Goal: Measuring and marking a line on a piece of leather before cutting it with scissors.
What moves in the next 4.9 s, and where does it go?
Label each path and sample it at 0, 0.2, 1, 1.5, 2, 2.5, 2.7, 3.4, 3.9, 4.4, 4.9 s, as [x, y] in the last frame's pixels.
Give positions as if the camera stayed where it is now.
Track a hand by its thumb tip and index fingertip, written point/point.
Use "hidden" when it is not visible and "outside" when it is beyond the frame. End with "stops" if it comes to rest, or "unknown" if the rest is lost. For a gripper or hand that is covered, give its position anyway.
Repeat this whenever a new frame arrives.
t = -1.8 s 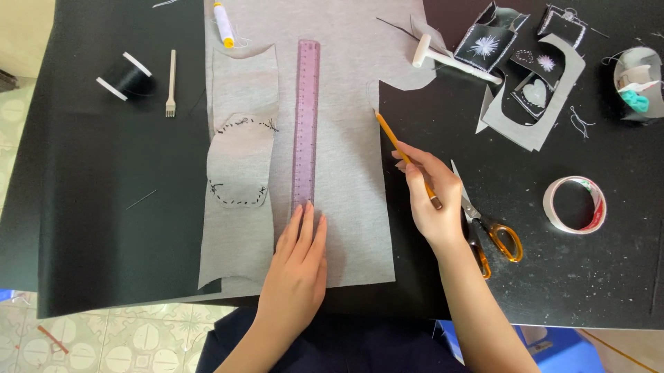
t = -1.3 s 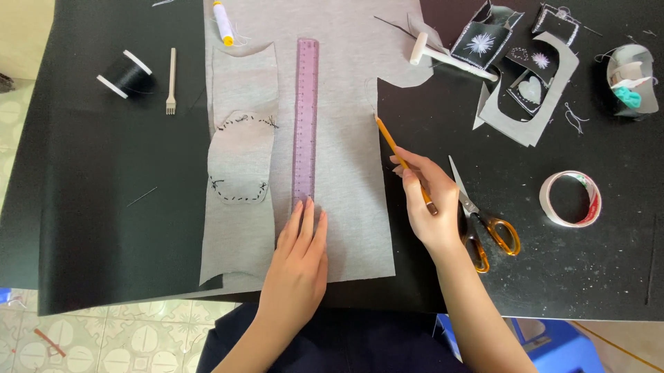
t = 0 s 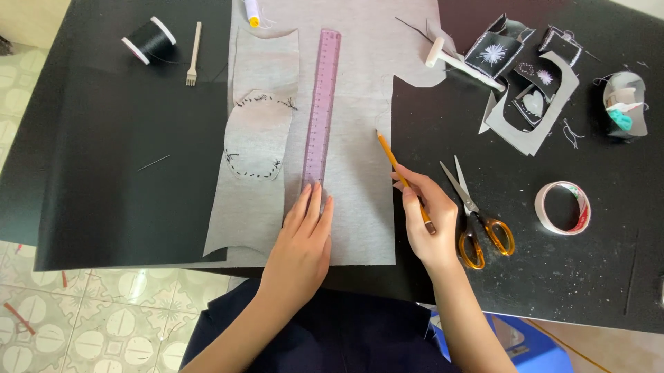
yellow pencil: [405, 181] [409, 186] [425, 207] [410, 219] [403, 234] [417, 251] [424, 255] [418, 275] [414, 290] [432, 303] [425, 318]
right hand: [408, 189]/[397, 168] [413, 193]/[402, 172] [423, 212]/[412, 189] [409, 225]/[399, 202] [407, 238]/[393, 215] [422, 253]/[407, 231] [426, 257]/[413, 235] [416, 277]/[403, 255] [417, 292]/[403, 269] [436, 304]/[421, 283] [425, 320]/[412, 299]

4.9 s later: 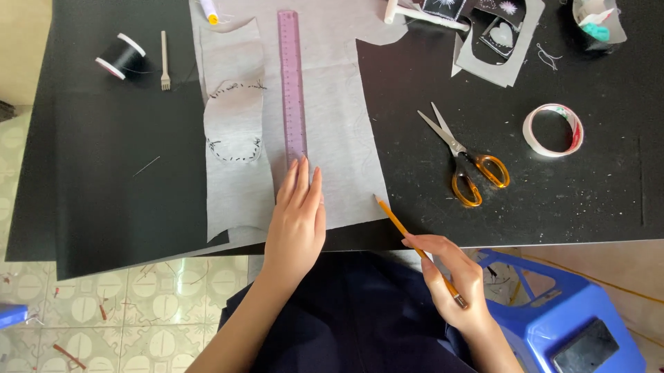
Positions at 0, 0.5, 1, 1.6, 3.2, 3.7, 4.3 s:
yellow pencil: [420, 251] [427, 266] [524, 239] [482, 103] [468, 111] stops
left hand: [320, 199]/[320, 170] [317, 200]/[316, 171] [317, 199]/[318, 169] [329, 200]/[338, 173] [329, 197]/[335, 172] [325, 195]/[331, 169] [325, 203]/[337, 183]
right hand: [427, 259]/[410, 242] [429, 272]/[414, 260] [539, 264]/[528, 250] [478, 158]/[489, 97] [241, 19]/[235, 15] unknown

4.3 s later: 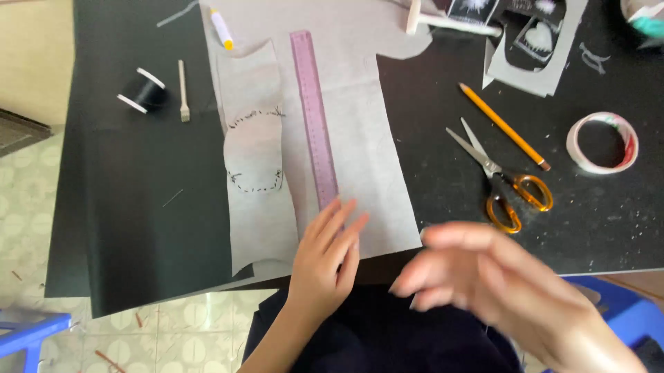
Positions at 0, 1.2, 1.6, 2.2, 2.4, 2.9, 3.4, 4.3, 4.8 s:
orange-handled scissors: [495, 173] [495, 173] [495, 173] [495, 173] [495, 173] [495, 173] [495, 173] [492, 175] [483, 226]
left hand: [351, 239]/[364, 219] [573, 289]/[599, 240] [612, 251]/[640, 212] [382, 242]/[389, 226] [376, 250]/[376, 225] [374, 247]/[374, 233] [377, 253]/[376, 239] [384, 245]/[382, 243] [387, 253]/[380, 244]

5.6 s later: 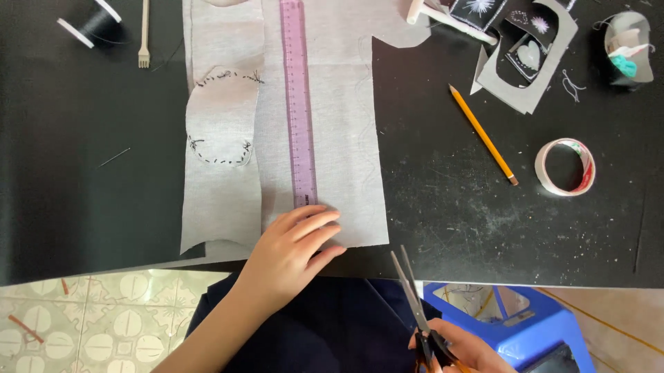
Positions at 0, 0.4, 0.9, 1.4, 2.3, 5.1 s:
orange-handled scissors: [412, 296] [391, 332] [377, 311] [369, 297] [374, 289] [375, 283]
left hand: [344, 249]/[339, 233] [337, 249]/[337, 245] [337, 250]/[338, 242] [337, 249]/[338, 241] [343, 250]/[340, 239] [441, 142]/[423, 163]

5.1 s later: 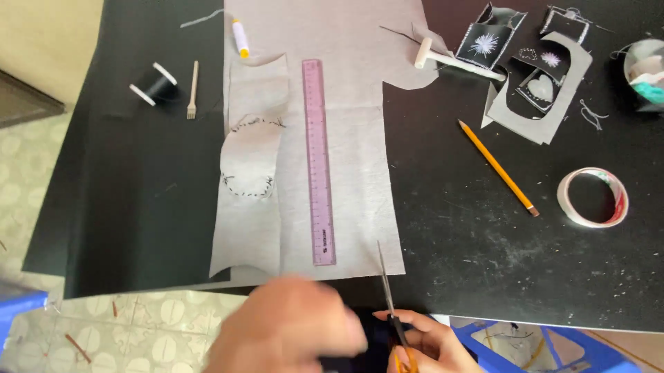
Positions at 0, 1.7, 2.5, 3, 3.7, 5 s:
orange-handled scissors: [393, 315] [385, 313] [431, 335] [483, 200] stops
left hand: [403, 181]/[382, 198] [362, 279]/[361, 254] [362, 274]/[355, 253] [365, 273]/[359, 245] stops
right hand: [394, 347]/[376, 316] [377, 339]/[364, 319] [440, 366]/[426, 343] [467, 224]/[470, 194] [461, 226]/[465, 199] [462, 227]/[465, 201]

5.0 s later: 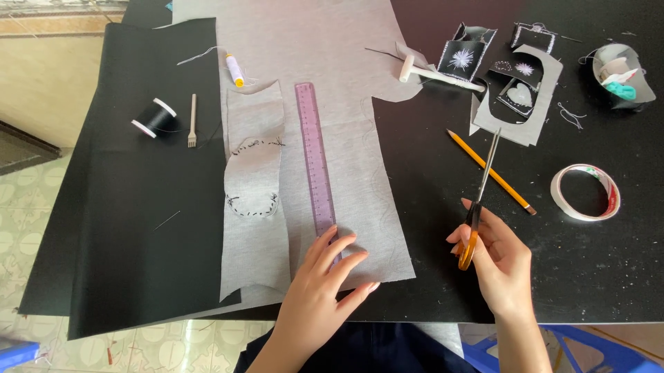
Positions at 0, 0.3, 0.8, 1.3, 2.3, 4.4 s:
left hand: [376, 284]/[366, 259] [376, 285]/[366, 260] [376, 284]/[366, 260] [376, 285]/[366, 260] [376, 285]/[366, 260] [366, 287]/[364, 282]

